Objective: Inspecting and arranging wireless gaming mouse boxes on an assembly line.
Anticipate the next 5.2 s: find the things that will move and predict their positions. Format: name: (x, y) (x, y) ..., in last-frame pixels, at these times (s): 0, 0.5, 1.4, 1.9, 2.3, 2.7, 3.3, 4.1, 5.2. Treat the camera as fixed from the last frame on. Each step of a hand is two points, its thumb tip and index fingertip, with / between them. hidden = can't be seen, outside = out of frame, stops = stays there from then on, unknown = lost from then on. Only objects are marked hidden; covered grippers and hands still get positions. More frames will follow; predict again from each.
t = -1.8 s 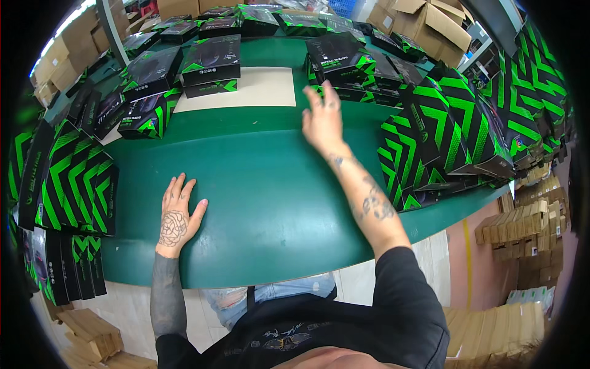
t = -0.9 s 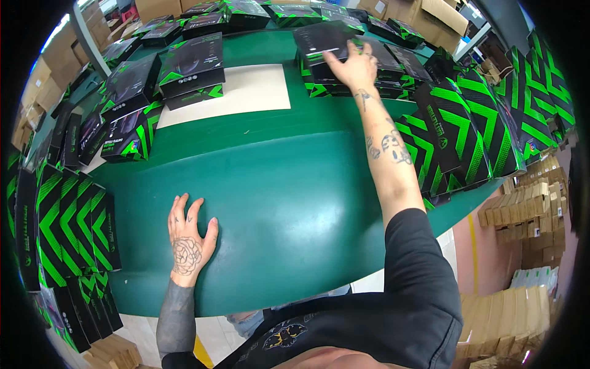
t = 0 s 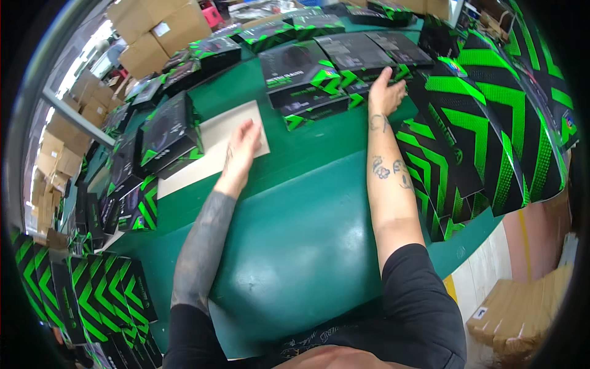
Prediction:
black and green gaming mouse box: (297, 70) (258, 77) (201, 252) (224, 321) (225, 319) (210, 329) (219, 311) hidden (204, 329)
black and green gaming mouse box: (355, 55) (327, 69) (287, 213) (361, 259) (315, 306) (301, 308) (297, 322) (290, 347) (283, 324)
black and green gaming mouse box: (313, 109) (255, 119) (240, 302) hidden hidden hidden hidden hidden hidden
black and green gaming mouse box: (360, 95) (324, 110) (316, 272) (314, 286) stops
left hand: (257, 124)/(252, 123) (207, 88)/(228, 86) (163, 299)/(174, 278) (245, 356)/(200, 320) (238, 356)/(196, 324) (241, 366)/(174, 334) (316, 337)/(293, 311) (264, 344)/(254, 346) (235, 367)/(169, 337)
right hand: (388, 67)/(397, 83) (369, 63)/(366, 66) (384, 207)/(357, 170) (389, 252)/(382, 210) (350, 266)/(342, 222) (304, 242)/(331, 205) (376, 158)/(365, 155) (352, 276)/(355, 196) (374, 330)/(357, 253)

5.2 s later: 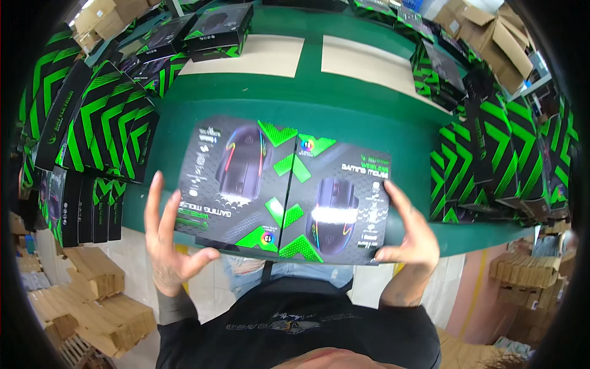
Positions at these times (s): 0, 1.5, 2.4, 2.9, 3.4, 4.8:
black and green gaming mouse box: (235, 184) (238, 68) (238, 68) hidden hidden hidden
black and green gaming mouse box: (336, 198) (307, 50) (307, 50) hidden hidden hidden
black and green gaming mouse box: hidden (245, 192) (251, 182) (253, 188) (249, 200) (234, 186)
black and green gaming mouse box: (332, 205) (332, 205) (334, 188) (342, 189) (329, 203) (321, 225)
left hand: (225, 258)/(172, 191) (165, 208)/(162, 208) (186, 207)/(190, 202) (209, 228)/(210, 218) (202, 241)/(211, 260) (188, 220)/(198, 237)
right hand: (376, 263)/(387, 186) (466, 192)/(435, 165) (350, 180)/(364, 151) (375, 184)/(388, 152) (345, 192)/(329, 124) (310, 179)/(274, 136)

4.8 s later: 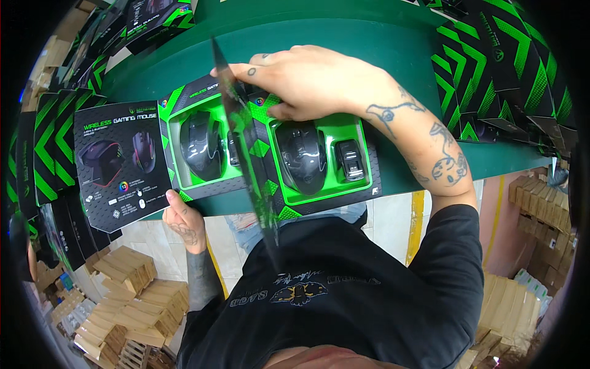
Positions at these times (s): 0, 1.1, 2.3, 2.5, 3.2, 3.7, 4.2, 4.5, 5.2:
black and green gaming mouse box: (203, 138) (218, 127) (144, 26) (136, 17) stops
black and green gaming mouse box: (318, 157) outside stops
black and green gaming mouse box: outside outside outside outside outside outside (298, 128) (264, 134) (303, 123)
black and green gaming mouse box: outside outside outside outside outside outside (145, 174) (187, 171) (181, 147)
left hand: (169, 190)/(188, 203) (178, 184)/(186, 180) (159, 41)/(116, 42) (164, 30)/(135, 30) outside (185, 4)/outside (188, 180)/(139, 156) (225, 212)/(189, 142) (221, 197)/(151, 178)
right hand: (283, 108)/(223, 70) (418, 28)/outside (283, 34)/(284, 18) (279, 36)/(282, 27) outside outside (364, 77)/(382, 45) (312, 67)/(327, 45) (423, 73)/(406, 66)

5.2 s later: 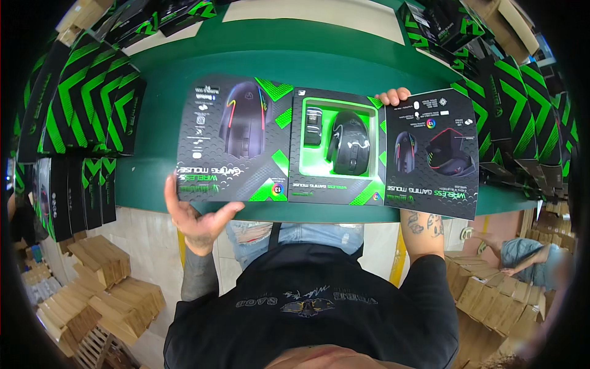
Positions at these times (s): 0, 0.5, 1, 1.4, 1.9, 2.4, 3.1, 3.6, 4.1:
black and green gaming mouse box: (337, 148) (397, 147) (429, 145) (339, 149) (340, 147) outside stops
black and green gaming mouse box: (236, 140) (245, 144) (243, 139) (230, 140) (242, 137) (234, 10) stops
left hand: (245, 203)/(175, 167) (340, 212)/(353, 181) (328, 215)/(306, 148) (221, 192)/(156, 233) (234, 203)/(214, 145) (231, 82)/(218, 52) (231, 99)/(225, 75) (235, 99)/(229, 74) unknown
right hand: (433, 121)/(420, 113) (417, 111)/(408, 100) (417, 108)/(404, 93) (355, 106)/(372, 85) (349, 211)/(360, 151) (333, 103)/(339, 81) (332, 105)/(336, 94) unknown

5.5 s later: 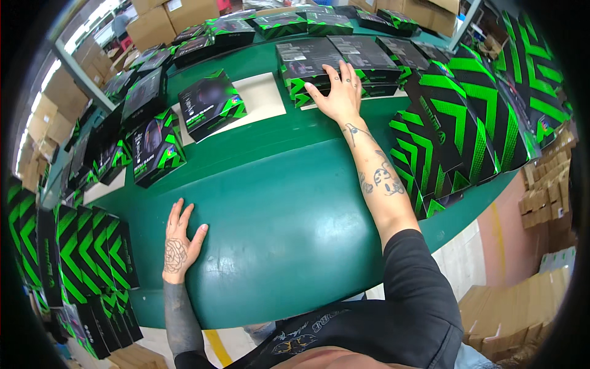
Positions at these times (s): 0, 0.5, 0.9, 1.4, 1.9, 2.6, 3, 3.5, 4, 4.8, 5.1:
black and green gaming mouse box: (309, 59) (298, 62) (263, 63) (225, 100) (231, 238) (221, 240) (222, 243) (229, 247) (224, 235) (224, 240) (248, 232)
black and green gaming mouse box: (365, 54) (358, 56) (337, 62) (328, 92) (313, 230) (314, 230) (306, 236) (311, 240) (306, 250) (306, 278) (318, 239)
black and green gaming mouse box: (304, 95) (304, 95) (295, 86) (251, 146) (239, 320) stops
black and green gaming mouse box: (376, 89) (350, 91) (331, 95) (328, 129) (317, 303) stops
left hand: (205, 227)/(192, 204) (246, 75)/(259, 82) (219, 64)/(242, 67) (191, 93)/(211, 100) (186, 280)/(191, 257) (159, 274)/(161, 259) (234, 323)/(197, 284) (219, 320)/(176, 283) (169, 302)/(158, 290) (193, 310)/(177, 295) (197, 326)/(176, 308)
right hand: (311, 85)/(329, 64) (388, 70)/(386, 79) (363, 64)/(352, 64) (358, 66)/(340, 75) (349, 208)/(341, 199) (386, 202)/(356, 190) (362, 230)/(344, 186) (331, 241)/(355, 192) (215, 198)/(199, 170) (425, 149)/(260, 146) (388, 187)/(373, 151)

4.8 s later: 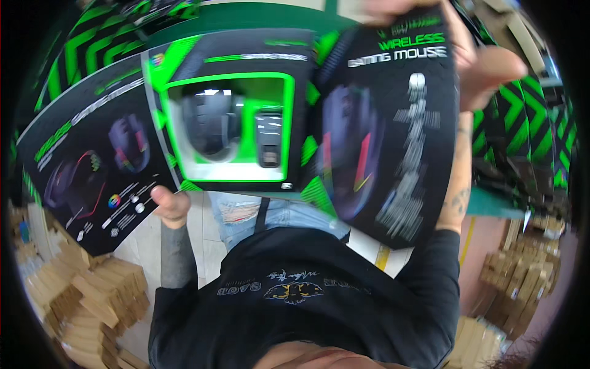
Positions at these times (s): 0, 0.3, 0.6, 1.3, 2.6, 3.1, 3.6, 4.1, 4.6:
black and green gaming mouse box: (235, 115) (268, 115) (236, 126) outside outside hidden hidden hidden hidden
black and green gaming mouse box: (383, 134) (365, 132) (341, 127) outside outside outside outside hidden hidden
black and green gaming mouse box: (250, 173) (250, 173) (250, 173) (250, 173) (230, 120) (231, 113) (234, 117) (143, 110) (230, 133)
black and green gaming mouse box: (356, 183) (356, 183) (356, 183) (356, 183) (339, 199) (331, 135) (330, 140) (348, 112) (341, 131)
left hand: (177, 164)/(168, 143) (178, 179)/(164, 150) (201, 195)/(183, 142) (214, 78)/(208, 24) (211, 184)/(199, 129) (227, 175)/(185, 108) (156, 135)/(165, 133) (163, 178)/(166, 169) (171, 192)/(172, 185)
right hand: (524, 80)/(418, 6) (460, 113)/(452, 87) (353, 202)/(371, 140) (381, 84)/(399, 70) (360, 159)/(361, 135) (355, 99)/(367, 91) (394, 43)/(349, 8) (195, 140)/(184, 98) (442, 84)/(448, 68)

